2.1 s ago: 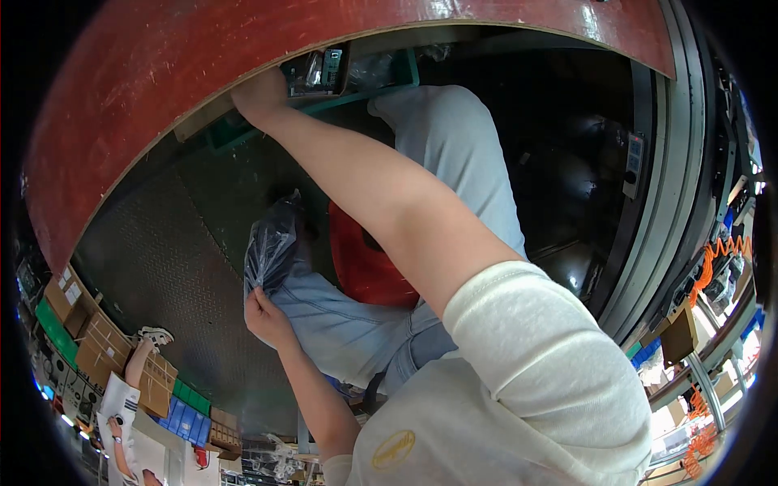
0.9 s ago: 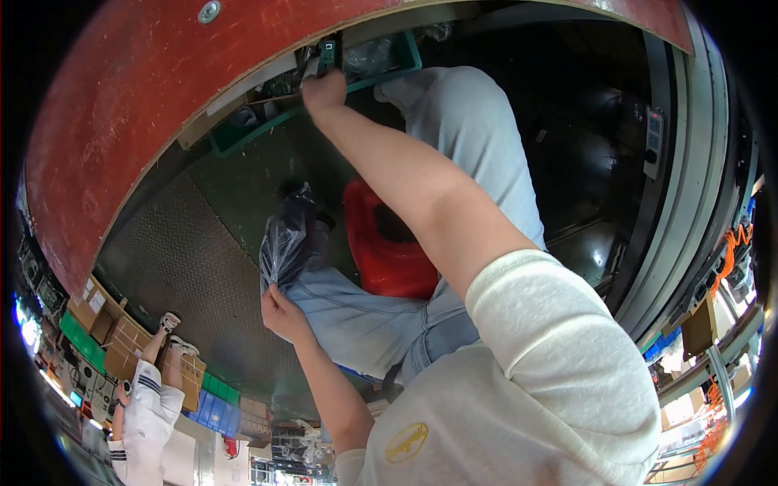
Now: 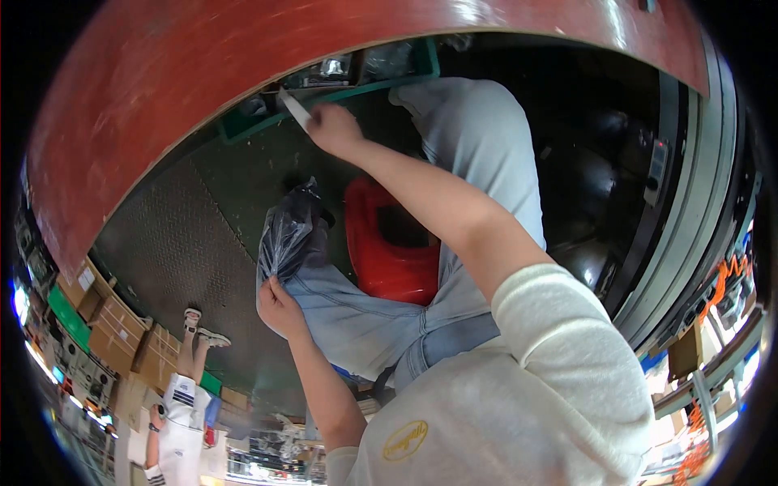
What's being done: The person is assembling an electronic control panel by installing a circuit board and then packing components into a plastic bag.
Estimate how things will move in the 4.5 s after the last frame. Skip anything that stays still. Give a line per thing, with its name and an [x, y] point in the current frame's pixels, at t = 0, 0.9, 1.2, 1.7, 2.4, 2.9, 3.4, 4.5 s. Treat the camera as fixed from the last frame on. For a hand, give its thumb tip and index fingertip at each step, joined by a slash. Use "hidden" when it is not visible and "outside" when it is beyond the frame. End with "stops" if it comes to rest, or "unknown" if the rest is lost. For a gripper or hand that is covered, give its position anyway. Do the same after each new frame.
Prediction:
clear plastic bag of black parts: [289, 237] [278, 238] [267, 258] [238, 437] hidden hidden outside [354, 468]
white utility knife: [298, 112] [347, 84] [319, 184] [347, 369] hidden hidden hidden [264, 482]
left hand: [272, 278]/[273, 280] [277, 274]/[277, 277] [267, 286]/[264, 289] [197, 439]/[198, 430] unknown
right hand: [311, 121]/[315, 117] [356, 85]/[355, 77] [336, 185]/[324, 169] [374, 394]/[363, 350] unknown

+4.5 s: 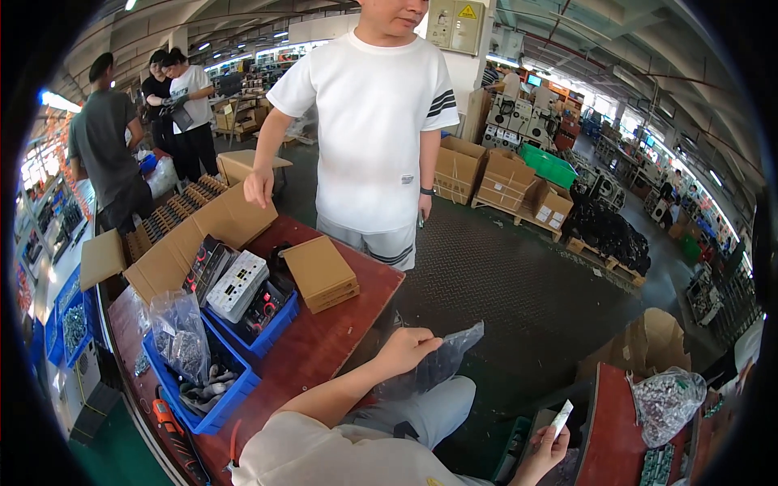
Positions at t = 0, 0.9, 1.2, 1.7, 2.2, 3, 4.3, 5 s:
clear plastic bag of black parts: [428, 364] [416, 362] [415, 368] [402, 370] [448, 392] [441, 418] [405, 384] [419, 374]
white utility knife: [559, 422] [564, 428] [565, 427] [558, 432] [530, 436] [506, 407] [458, 348] [420, 376]
left hand: [440, 342]/[431, 349] [431, 323]/[425, 337] [432, 324]/[428, 338] [414, 313]/[411, 324] [461, 380]/[453, 384] [448, 406]/[445, 399] [392, 378]/[388, 365] [393, 359]/[390, 358]
right hand: [550, 428]/[552, 423] [558, 433]/[558, 429] [558, 434]/[558, 429] [553, 437]/[552, 435] [517, 438]/[519, 434] [495, 411]/[497, 412] [448, 354]/[448, 353] [425, 387]/[431, 370]

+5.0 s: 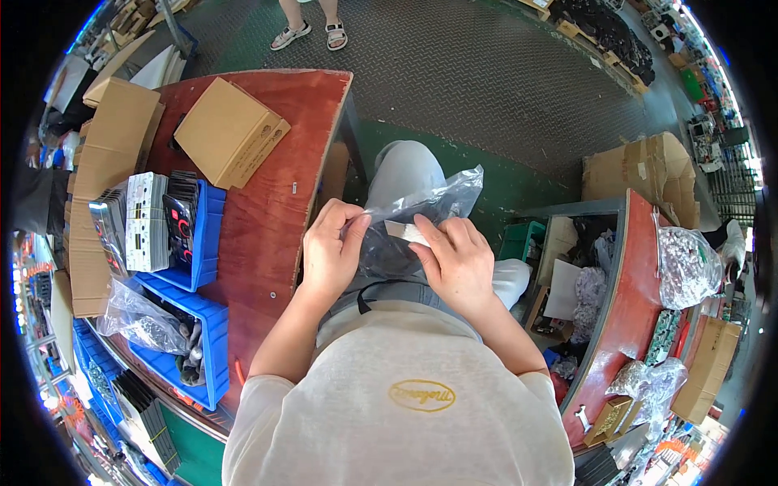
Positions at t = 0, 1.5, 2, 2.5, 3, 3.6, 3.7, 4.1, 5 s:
clear plastic bag of black parts: [407, 231] [402, 221] [397, 222] [397, 220] [399, 230] [388, 232] [389, 237] [379, 228] [391, 227]
white utility knife: [410, 233] [528, 185] [461, 184] [466, 185] [399, 236] [398, 258] [398, 267] [403, 274] [453, 275]
left hand: [363, 217]/[359, 216] [345, 225]/[341, 230] [372, 213]/[355, 200] [347, 204]/[348, 194] [369, 208]/[359, 204] [378, 197]/[362, 199] [368, 188]/[355, 192] [350, 183]/[338, 192] [217, 183]/[173, 175]
right hand: [421, 248]/[424, 222] [516, 195]/[533, 178] [437, 187]/[442, 190] [442, 183]/[446, 190] [414, 233]/[404, 215] [418, 249]/[420, 243] [417, 256]/[423, 252] [415, 261]/[432, 261] [450, 260]/[453, 257]

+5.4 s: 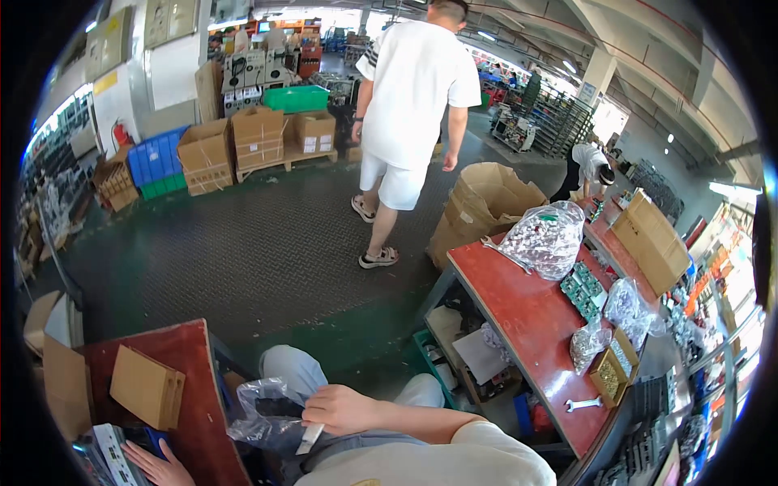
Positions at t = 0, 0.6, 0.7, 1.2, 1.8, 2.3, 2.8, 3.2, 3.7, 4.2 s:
clear plastic bag of black parts: [267, 413] [281, 422] [287, 422] [287, 426] [284, 411] [292, 423] [292, 424] [295, 416] [311, 395] [325, 284]
white utility knife: [311, 435] [324, 440] [328, 440] [335, 440] [318, 423] [327, 394] [344, 407] [332, 403] [341, 373] [355, 266]
left hand: [158, 438]/[125, 444] [294, 441]/[285, 427] [285, 436]/[275, 435] [263, 435]/[254, 436] [291, 444]/[283, 443] [298, 444]/[288, 446] [288, 455]/[278, 456] [291, 444]/[275, 444] [316, 409]/[299, 414] [331, 305]/[310, 314]
right hand: [311, 426]/[316, 419] [319, 429]/[328, 421] [323, 429]/[332, 422] [333, 430]/[342, 423] [326, 416]/[313, 408] [337, 389]/[324, 384] [348, 397]/[344, 393] [336, 395]/[335, 390] [343, 374]/[341, 369] [356, 270]/[353, 264]

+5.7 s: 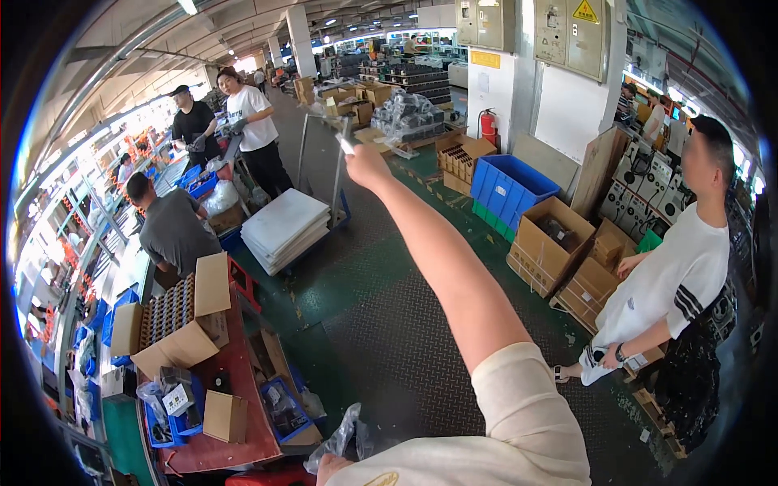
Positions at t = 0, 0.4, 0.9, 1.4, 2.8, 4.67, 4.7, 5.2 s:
clear plastic bag of black parts: [340, 442] [338, 443] [332, 434] [348, 428] outside [153, 407] stops
white utility knife: [346, 146] [329, 139] [327, 420] hidden [230, 478] [147, 390] [146, 389] [151, 413]
left hand: [355, 456]/[354, 453] [352, 454]/[351, 451] [351, 460]/[349, 457] [352, 455]/[347, 453] outside [150, 424]/[150, 422] [148, 423]/[148, 420] [172, 476]/[171, 474]
right hand: [346, 159]/[352, 162] [331, 153]/[332, 154] [344, 424]/[346, 426] [371, 421]/[378, 413] [232, 480]/[229, 476] [148, 394]/[149, 391] [147, 394]/[148, 390] [156, 422]/[156, 420]

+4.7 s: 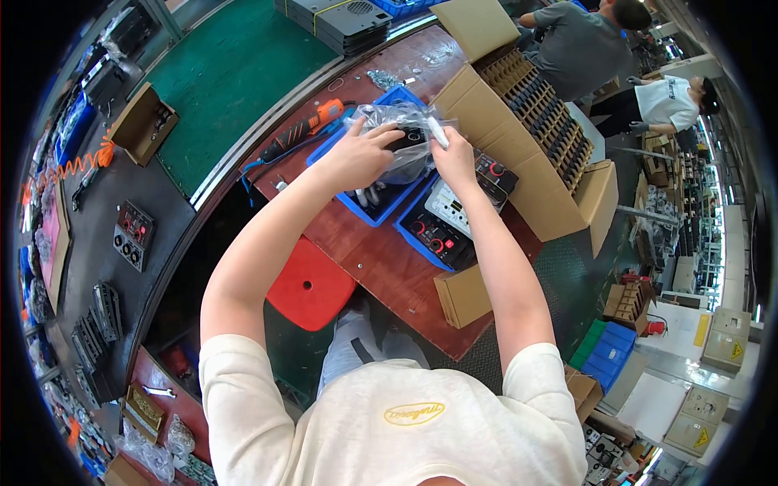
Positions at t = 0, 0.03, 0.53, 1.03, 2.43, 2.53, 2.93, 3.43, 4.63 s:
white utility knife: [438, 131] [439, 130] [438, 198] [363, 333] hidden hidden hidden hidden hidden
black control panel with red dials: [132, 233] [132, 233] [132, 233] [132, 233] [132, 233] [132, 233] [132, 233] [132, 233] [93, 271]
left hand: [379, 166]/[380, 163] [380, 164]/[383, 160] [306, 258]/[304, 251] [329, 402]/[323, 397] [266, 444]/[263, 447] [265, 441]/[262, 444] [250, 436]/[249, 437] [188, 381]/[187, 379] [86, 312]/[88, 300]
right hand: [433, 137]/[438, 135] [434, 136]/[438, 133] [429, 217]/[428, 210] [368, 336]/[362, 334] [260, 368]/[261, 363] [280, 346]/[284, 342] [344, 325]/[346, 327] [166, 248]/[170, 250] [96, 267]/[97, 265]

